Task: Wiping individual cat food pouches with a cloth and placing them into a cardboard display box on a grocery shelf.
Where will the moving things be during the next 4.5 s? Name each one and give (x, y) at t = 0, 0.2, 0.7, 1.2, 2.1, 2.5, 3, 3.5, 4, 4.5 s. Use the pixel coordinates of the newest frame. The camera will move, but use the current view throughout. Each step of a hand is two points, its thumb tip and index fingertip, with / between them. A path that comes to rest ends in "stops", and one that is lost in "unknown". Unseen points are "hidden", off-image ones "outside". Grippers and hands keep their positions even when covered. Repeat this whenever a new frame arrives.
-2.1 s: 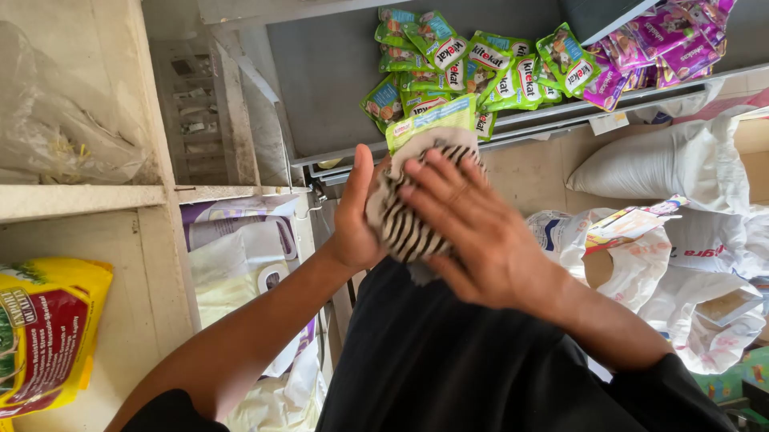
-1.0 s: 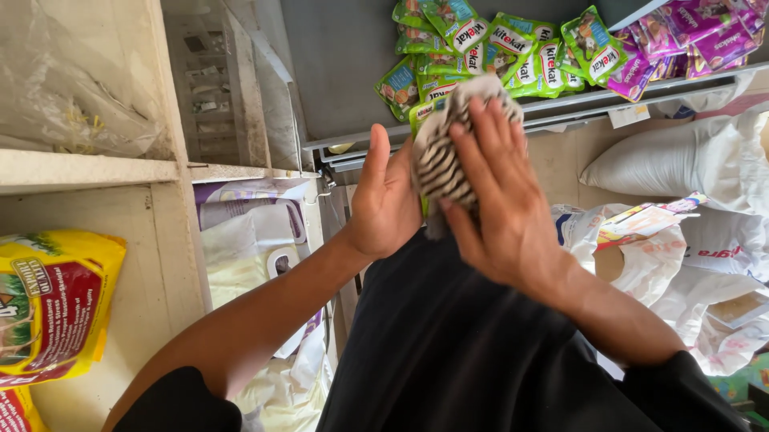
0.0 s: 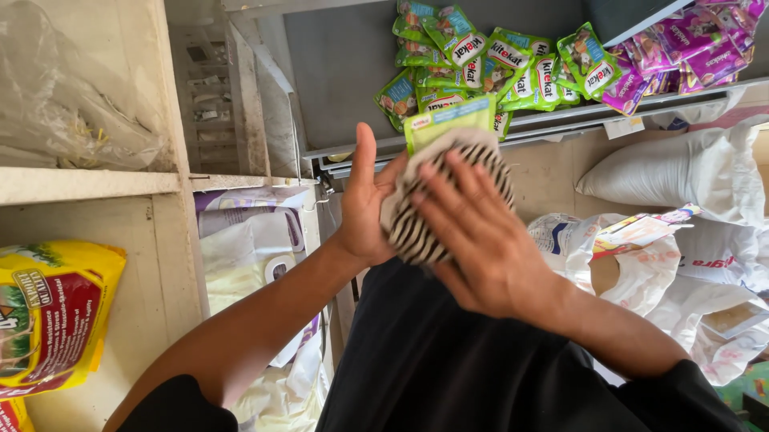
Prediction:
black-and-white striped cloth: (442, 194) (444, 162) (435, 172) (441, 201) (446, 185) (439, 187) (449, 181) (454, 168) (428, 199) (440, 191)
green Kitekat pouch: (452, 138) (424, 136) (434, 126) (436, 135) (449, 126) (448, 126) (430, 126) (430, 132) (432, 130) (426, 128)
left hand: (357, 134)/(451, 138) (356, 128)/(460, 127) (365, 132)/(456, 132) (362, 127)/(450, 128) (368, 133)/(455, 133) (364, 130)/(452, 130) (364, 131)/(445, 123) (381, 132)/(444, 110) (354, 133)/(443, 128) (360, 126)/(448, 118)
right hand: (433, 259)/(416, 194) (441, 218)/(432, 150) (437, 231)/(421, 167) (435, 251)/(434, 184) (444, 247)/(424, 182) (449, 241)/(425, 182) (441, 241)/(429, 178) (454, 223)/(445, 153) (429, 257)/(407, 196) (438, 237)/(440, 169)

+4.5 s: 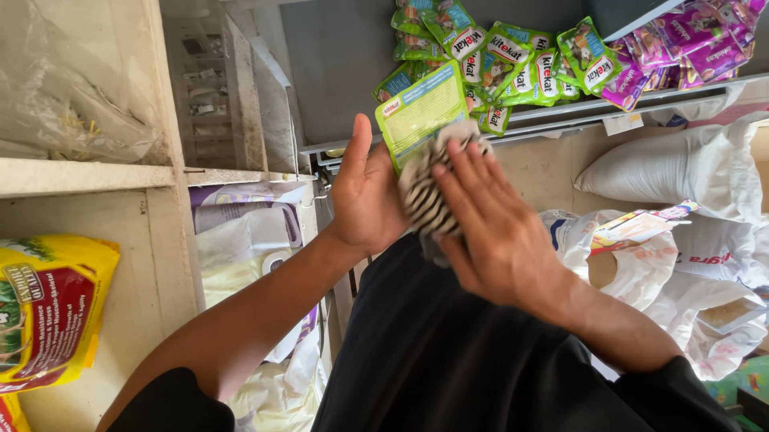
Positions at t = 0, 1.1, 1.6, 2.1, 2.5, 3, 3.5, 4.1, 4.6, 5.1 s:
black-and-white striped cloth: (440, 186) (453, 167) (440, 205) (464, 174) (457, 189) (453, 194) (468, 194) (483, 174) (446, 208) (466, 161)
green Kitekat pouch: (427, 122) (434, 122) (431, 122) (424, 124) (414, 126) (412, 129) (415, 127) (413, 127) (453, 139) (439, 175)
left hand: (359, 120)/(448, 112) (348, 119)/(450, 120) (344, 122)/(453, 108) (359, 115)/(452, 106) (373, 128)/(445, 97) (382, 129)/(446, 97) (371, 115)/(443, 89) (367, 106)/(445, 83) (370, 133)/(462, 140) (379, 132)/(477, 137)
right hand: (438, 233)/(440, 164) (446, 224)/(439, 162) (438, 263)/(415, 204) (456, 232)/(447, 164) (445, 251)/(435, 186) (457, 251)/(436, 192) (455, 250)/(447, 191) (481, 227)/(469, 167) (441, 255)/(418, 203) (452, 213)/(452, 140)

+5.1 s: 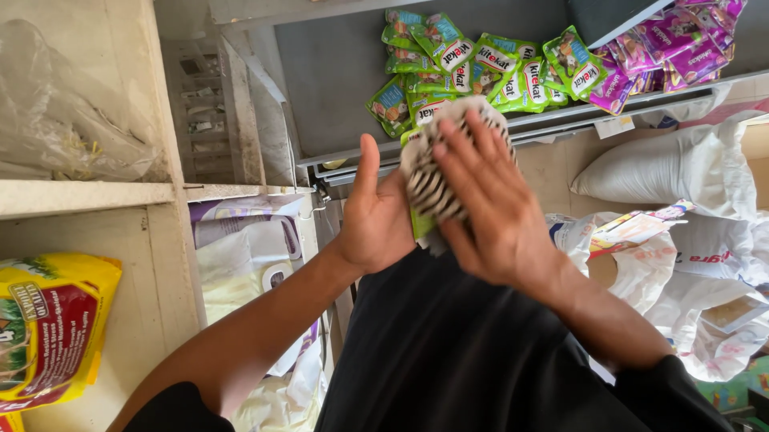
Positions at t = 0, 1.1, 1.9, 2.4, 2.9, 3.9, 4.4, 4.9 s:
black-and-white striped cloth: (452, 166) (455, 182) (535, 178) (526, 148) (486, 154) (430, 19) (409, 29) (403, 32)
green Kitekat pouch: (427, 180) (429, 153) (417, 140) (425, 142) (431, 121) outside outside outside
left hand: (367, 141)/(462, 143) (368, 145)/(434, 104) (372, 115)/(432, 114) (378, 131)/(427, 119) (396, 113)/(421, 108) outside outside outside
right hand: (441, 217)/(436, 146) (419, 229)/(448, 136) (527, 207)/(543, 119) (523, 151)/(540, 99) (460, 164)/(462, 148) (441, 49)/outside (424, 58)/outside (416, 59)/outside

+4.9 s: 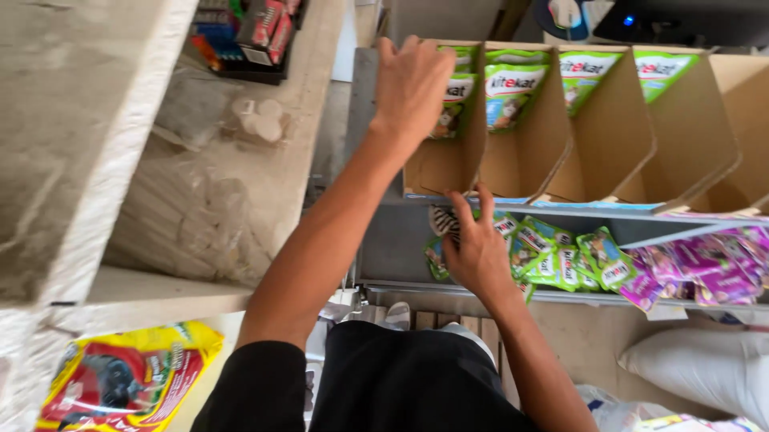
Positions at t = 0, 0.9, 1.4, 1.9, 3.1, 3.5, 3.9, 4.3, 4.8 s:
black-and-white striped cloth: (445, 222) (459, 224) (456, 220) (458, 231) (568, 385) (575, 372) (552, 373) (501, 381) (475, 368)
green Kitekat pouch: (454, 62) (446, 94) (451, 87) (448, 89) hidden hidden hidden hidden hidden
green Kitekat Junior pouch: hidden hidden hidden hidden (441, 244) (432, 256) (481, 308) (481, 325) (438, 292)
left hand: (428, 75)/(437, 72) (458, 126)/(440, 121) (451, 123)/(438, 107) (452, 141)/(451, 112) (440, 245)/(420, 246) (426, 259)/(423, 251) (481, 292)/(484, 282) (472, 280)/(489, 276) (418, 280)/(448, 281)
right hand: (451, 240)/(451, 193) (452, 231)/(458, 187) (455, 233)/(460, 187) (457, 237)/(463, 187) (578, 370)/(558, 362) (588, 357)/(561, 345) (600, 349)/(542, 333) (510, 350)/(502, 330) (528, 356)/(504, 335)

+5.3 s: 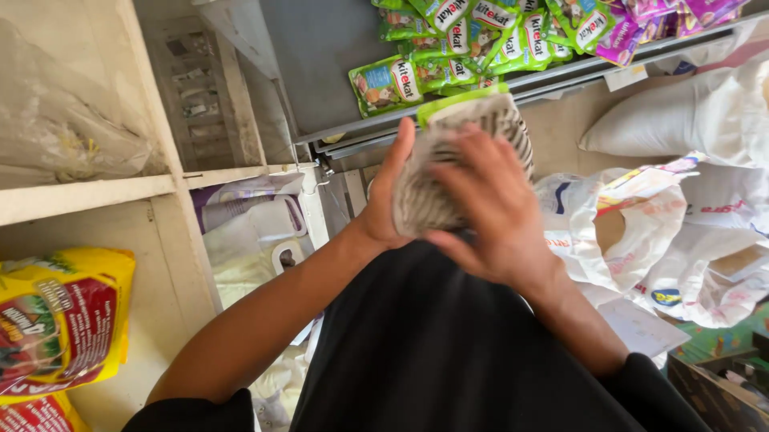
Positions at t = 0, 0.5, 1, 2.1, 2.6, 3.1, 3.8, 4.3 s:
black-and-white striped cloth: (454, 168) (426, 169) (429, 145) (432, 164) (454, 141) (431, 160) (452, 140) (433, 159)
green Kitekat Junior pouch: (459, 120) (431, 115) hidden (451, 101) (448, 101) (446, 101) (417, 122) hidden
left hand: (403, 126)/(479, 133) (363, 124)/(445, 127) (361, 126)/(434, 113) (362, 131)/(440, 120) (370, 132)/(458, 126) (361, 136)/(441, 122) (368, 132)/(455, 118) (362, 136)/(438, 119)
right hand: (417, 235)/(433, 167) (418, 229)/(427, 175) (409, 207)/(423, 148) (405, 228)/(406, 157) (423, 191)/(436, 119) (423, 215)/(420, 141) (427, 192)/(441, 121) (422, 220)/(417, 145)

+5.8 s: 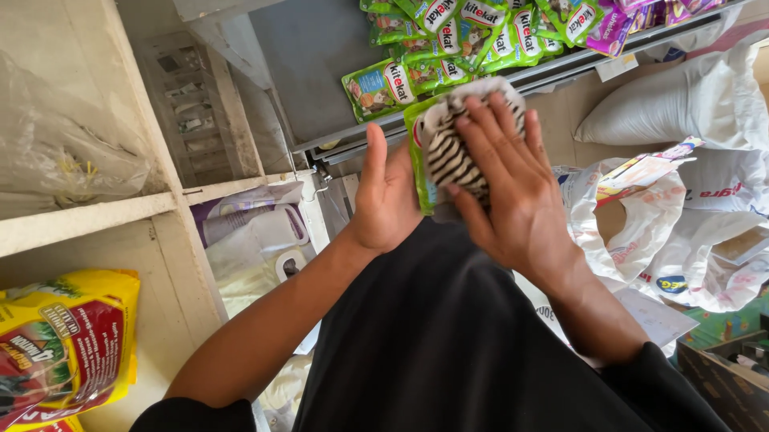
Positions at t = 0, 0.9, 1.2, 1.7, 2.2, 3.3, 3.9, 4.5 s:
black-and-white striped cloth: (469, 144) (443, 167) (450, 164) (440, 178) (459, 157) (447, 184) (459, 167) (521, 144)
green Kitekat Junior pouch: (430, 150) (455, 114) (453, 108) (451, 122) (455, 106) (449, 110) (455, 109) (430, 123)
left hand: (371, 129)/(463, 112) (377, 121)/(463, 118) (371, 118)/(463, 113) (368, 117)/(459, 106) (382, 124)/(469, 118) (390, 119)/(458, 111) (391, 122)/(464, 118) (387, 115)/(440, 90)
right hand: (451, 188)/(462, 122) (436, 223)/(426, 161) (435, 223)/(426, 161) (437, 232)/(433, 164) (437, 212)/(447, 145) (441, 239)/(433, 169) (443, 222)/(444, 151) (516, 168)/(516, 108)

